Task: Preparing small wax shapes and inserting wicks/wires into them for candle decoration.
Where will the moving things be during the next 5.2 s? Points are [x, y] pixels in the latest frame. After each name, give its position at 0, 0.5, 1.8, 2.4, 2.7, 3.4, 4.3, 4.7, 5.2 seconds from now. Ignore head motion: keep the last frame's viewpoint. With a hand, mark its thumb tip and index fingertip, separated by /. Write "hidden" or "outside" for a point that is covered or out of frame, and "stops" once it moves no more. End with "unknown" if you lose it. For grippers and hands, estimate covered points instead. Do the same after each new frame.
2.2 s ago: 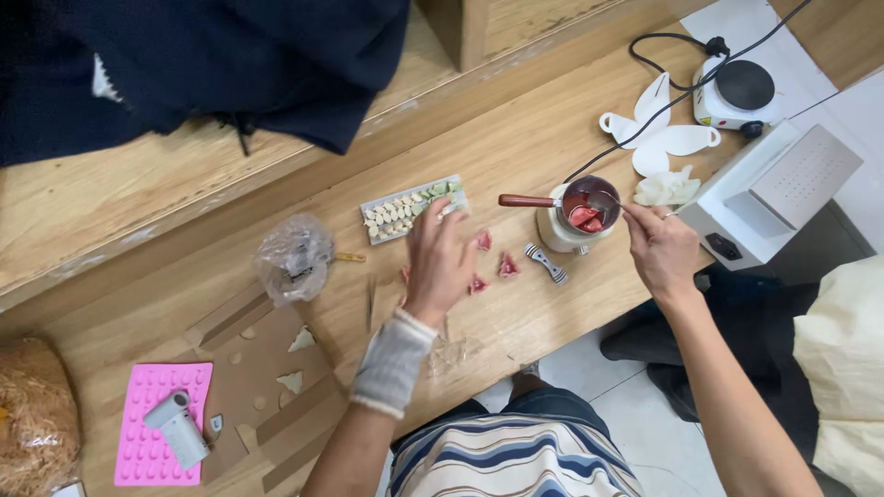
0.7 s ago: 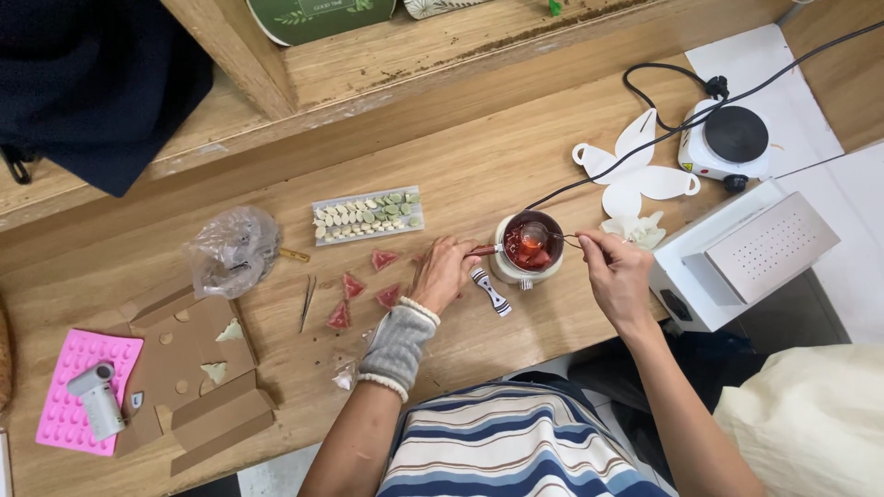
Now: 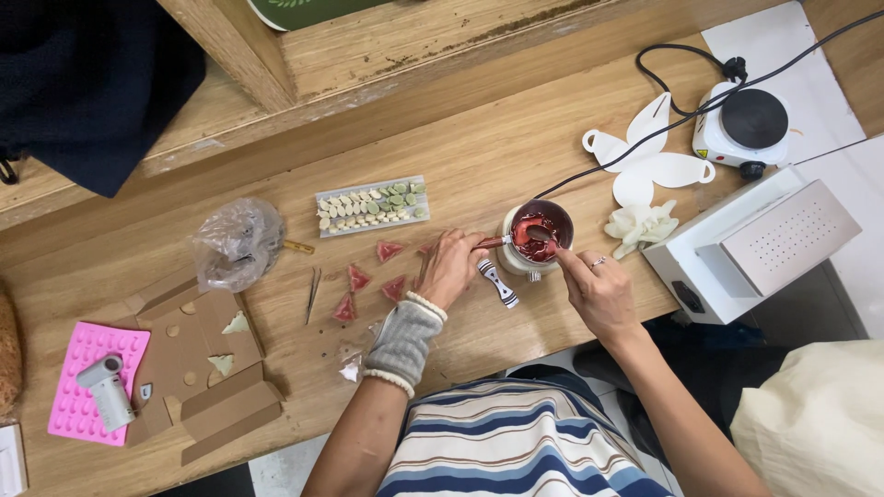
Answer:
small metal ladle with wire handle: [548, 242] [566, 229] [556, 241] [550, 252] [547, 252] [549, 253] [561, 242] [567, 238] [562, 246]
left hand: [484, 252]/[481, 235] [484, 251]/[482, 236] [484, 251]/[484, 234] [485, 250]/[484, 233] [485, 250]/[485, 233] [485, 251]/[484, 234] [485, 253]/[483, 235] [485, 254]/[482, 237] [448, 242]/[436, 230]
right hand: [563, 264]/[556, 249] [600, 232]/[597, 226] [592, 265]/[570, 249] [572, 272]/[559, 260] [564, 269]/[556, 259] [568, 267]/[560, 257] [572, 255]/[570, 247] [594, 233]/[590, 236] [575, 250]/[577, 242]

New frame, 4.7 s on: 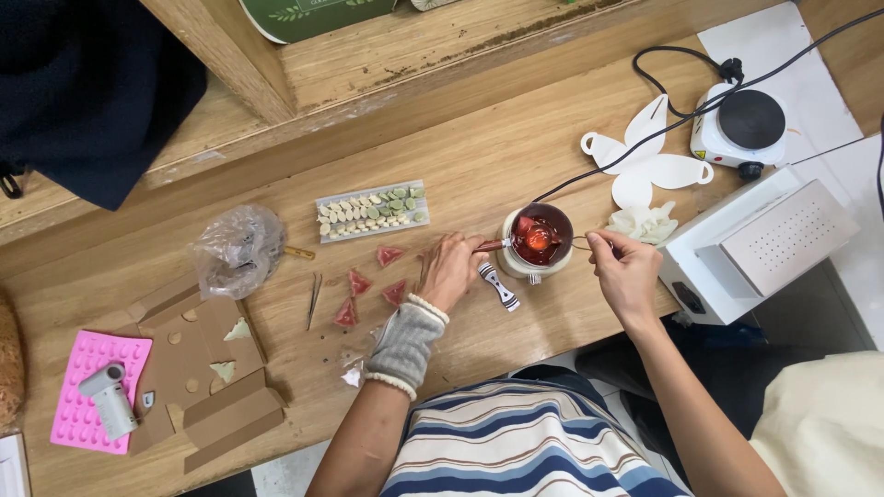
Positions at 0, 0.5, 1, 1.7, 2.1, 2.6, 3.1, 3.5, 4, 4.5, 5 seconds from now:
small metal ladle with wire handle: [566, 240] [561, 249] [556, 246] [556, 246] [556, 246] [556, 246] [556, 246] [556, 246] [547, 242] [547, 240] [574, 236]
clear triangular plastic mold: hidden hidden hidden hidden hidden hidden hidden hidden [388, 320] [409, 291] [495, 267]
left hand: [485, 257]/[482, 240] [448, 245]/[436, 233] [382, 357]/[365, 319] [367, 342]/[355, 322] [386, 333]/[398, 312] [397, 333]/[405, 317] [363, 301]/[359, 288] [372, 325]/[369, 298] [388, 334]/[391, 305] [411, 304]/[404, 277] [494, 282]/[489, 251]
right hand: [593, 236]/[590, 238] [575, 252]/[577, 244] [395, 396]/[383, 336] [476, 296]/[480, 275] [539, 349]/[542, 337] [583, 300]/[586, 291] [594, 280]/[596, 271] [607, 252]/[640, 239] [568, 242]/[569, 234] [572, 242]/[571, 235] [643, 244]/[629, 238]

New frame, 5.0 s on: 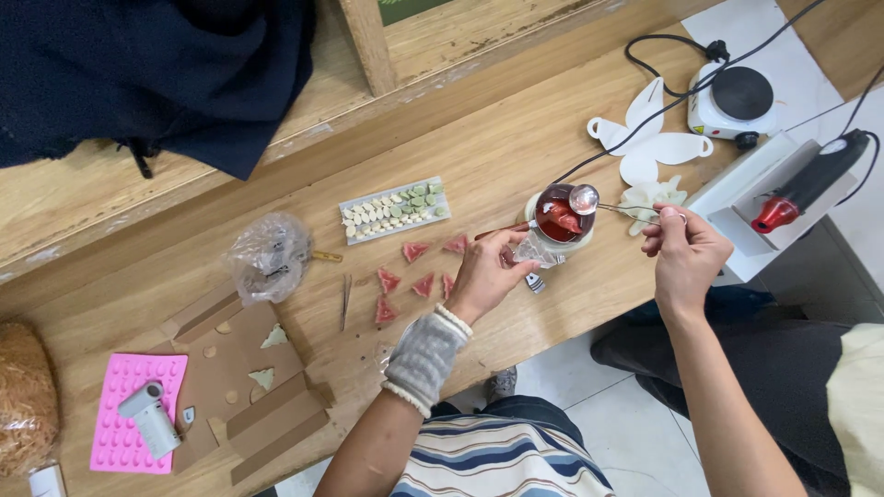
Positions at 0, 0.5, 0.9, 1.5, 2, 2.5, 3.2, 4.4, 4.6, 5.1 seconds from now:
small metal ladle with wire handle: [615, 207] [602, 228] [596, 240] [609, 212] [590, 211] stops
clear triangular plastic mold: [535, 250] [553, 241] [552, 244] [535, 249] [395, 304] [272, 372] [149, 392] [233, 334] [243, 330] [303, 307]
short wick with metal base: hidden hidden hidden hidden hidden hidden hidden [309, 255] [306, 256] [355, 251]
left hand: [536, 264]/[526, 237] [557, 251]/[545, 222] [556, 256]/[546, 223] [543, 263]/[529, 228] [410, 317]/[388, 293] [291, 379]/[256, 362] [164, 403]/[133, 378] [243, 350]/[228, 319] [256, 343]/[238, 317] [313, 323]/[298, 290]
right hand: [671, 209]/[655, 207] [663, 247]/[651, 235] [650, 269]/[647, 256] [655, 211]/[643, 205] [598, 197]/[616, 187] [304, 252]/[290, 250] [298, 273]/[305, 271] [319, 243]/[317, 236] [316, 237]/[313, 235] [359, 251]/[348, 244]

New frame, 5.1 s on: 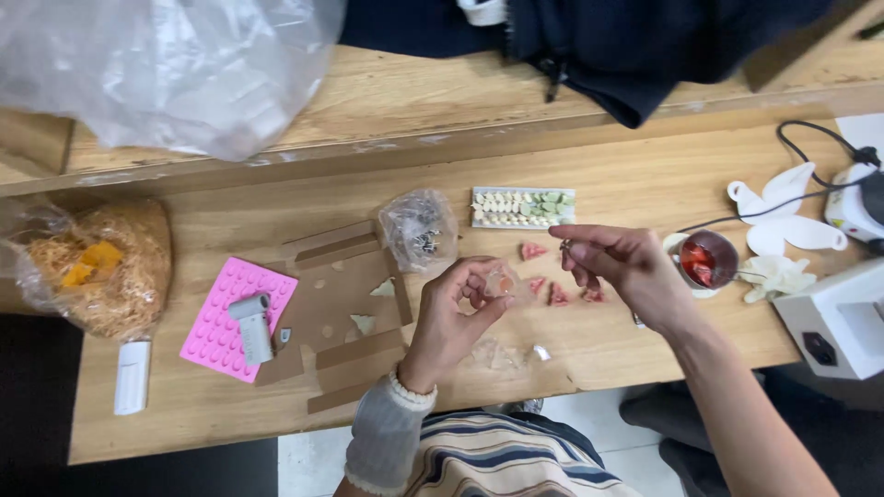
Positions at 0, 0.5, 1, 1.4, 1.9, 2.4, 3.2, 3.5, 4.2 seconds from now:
clear triangular plastic mold: [501, 282] [674, 300] [706, 294] [711, 286] [692, 283] [688, 290] [674, 292] [675, 296] [621, 289]
short wick with metal base: [565, 246] [717, 300] [752, 280] [743, 279] [715, 285] [713, 295] [702, 299] [705, 300] [633, 290]
left hand: [509, 299]/[499, 264] [664, 322]/[667, 272] [694, 321]/[701, 252] [698, 313]/[716, 251] [687, 313]/[692, 250] [693, 319]/[693, 266] [681, 319]/[681, 271] [683, 320]/[679, 271] [620, 307]/[613, 266]
right hand: [574, 247]/[556, 237] [708, 314]/[699, 291] [735, 287]/[734, 275] [716, 265]/[724, 267] [694, 301]/[696, 284] [689, 305]/[697, 295] [688, 326]/[692, 304] [683, 316]/[686, 290] [725, 292]/[722, 262]

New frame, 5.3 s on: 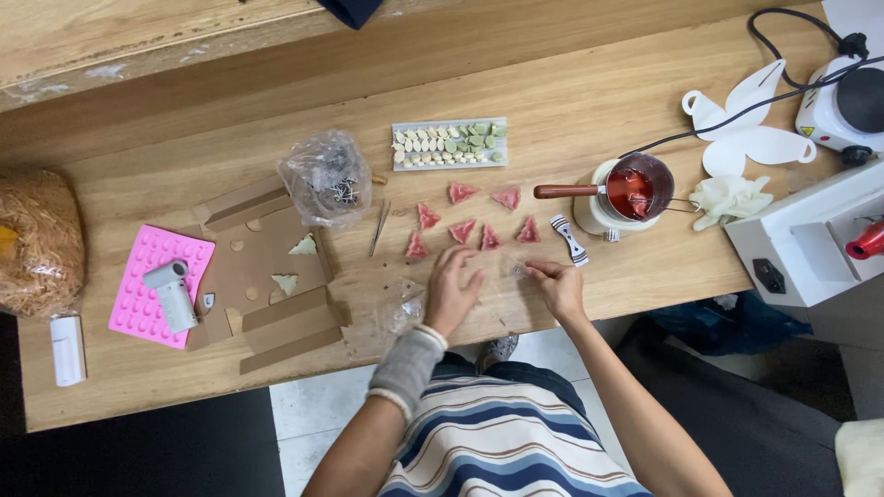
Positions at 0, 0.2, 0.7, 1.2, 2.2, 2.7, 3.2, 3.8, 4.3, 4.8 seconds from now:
small metal ladle with wire handle: [666, 206] [666, 206] [666, 206] [666, 206] [646, 207] [640, 197] [651, 195] [700, 185] [719, 196] [718, 187]
clear triangular plastic mold: hidden hidden hidden hidden [482, 249] [527, 251] [532, 241] [610, 203] [626, 202] [615, 195]
left hand: [485, 273]/[473, 253] [410, 271]/[404, 272] [384, 264]/[376, 250] [371, 174]/[373, 166] [489, 259]/[495, 236] [522, 259]/[526, 235] [530, 250]/[535, 226] [609, 216]/[617, 189] [622, 216]/[631, 184] [609, 213]/[618, 181]
right hand: [527, 271]/[527, 265] [533, 268]/[533, 257] [479, 314]/[473, 289] [491, 295]/[500, 263] [650, 199]/[652, 198] [641, 204]/[640, 195] [671, 193]/[668, 188] [775, 190]/[750, 185] [764, 223]/[762, 209] [802, 197]/[776, 192]

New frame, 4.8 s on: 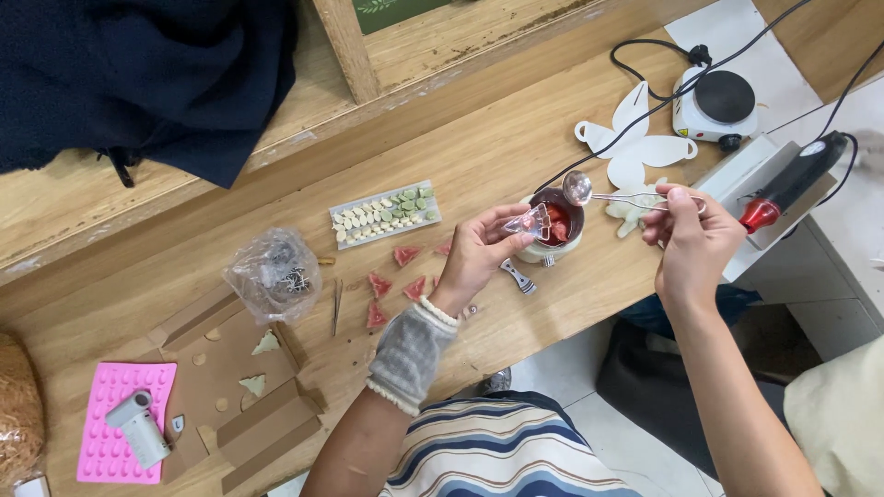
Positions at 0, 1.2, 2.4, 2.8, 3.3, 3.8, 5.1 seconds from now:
small metal ladle with wire handle: [612, 196] [588, 232] [588, 232] [588, 232] [588, 232] hidden hidden
clear triangular plastic mold: [530, 222] [179, 404] [311, 334] [417, 417] [434, 320] [450, 305] [451, 304]
short wick with metal base: hidden hidden [379, 252] [535, 282] [495, 331] [451, 306] [452, 306]
left hand: [530, 239]/[531, 209] [187, 421]/[169, 394] [311, 353]/[304, 317] [400, 450]/[407, 384] [449, 346]/[449, 303] [454, 325]/[456, 284] [461, 324]/[464, 282]
right hand: [679, 190]/[659, 190] [311, 277]/[309, 277] [391, 244]/[386, 244] [560, 281]/[552, 276] [523, 336]/[522, 319] [472, 314]/[461, 290] [471, 319]/[460, 294]

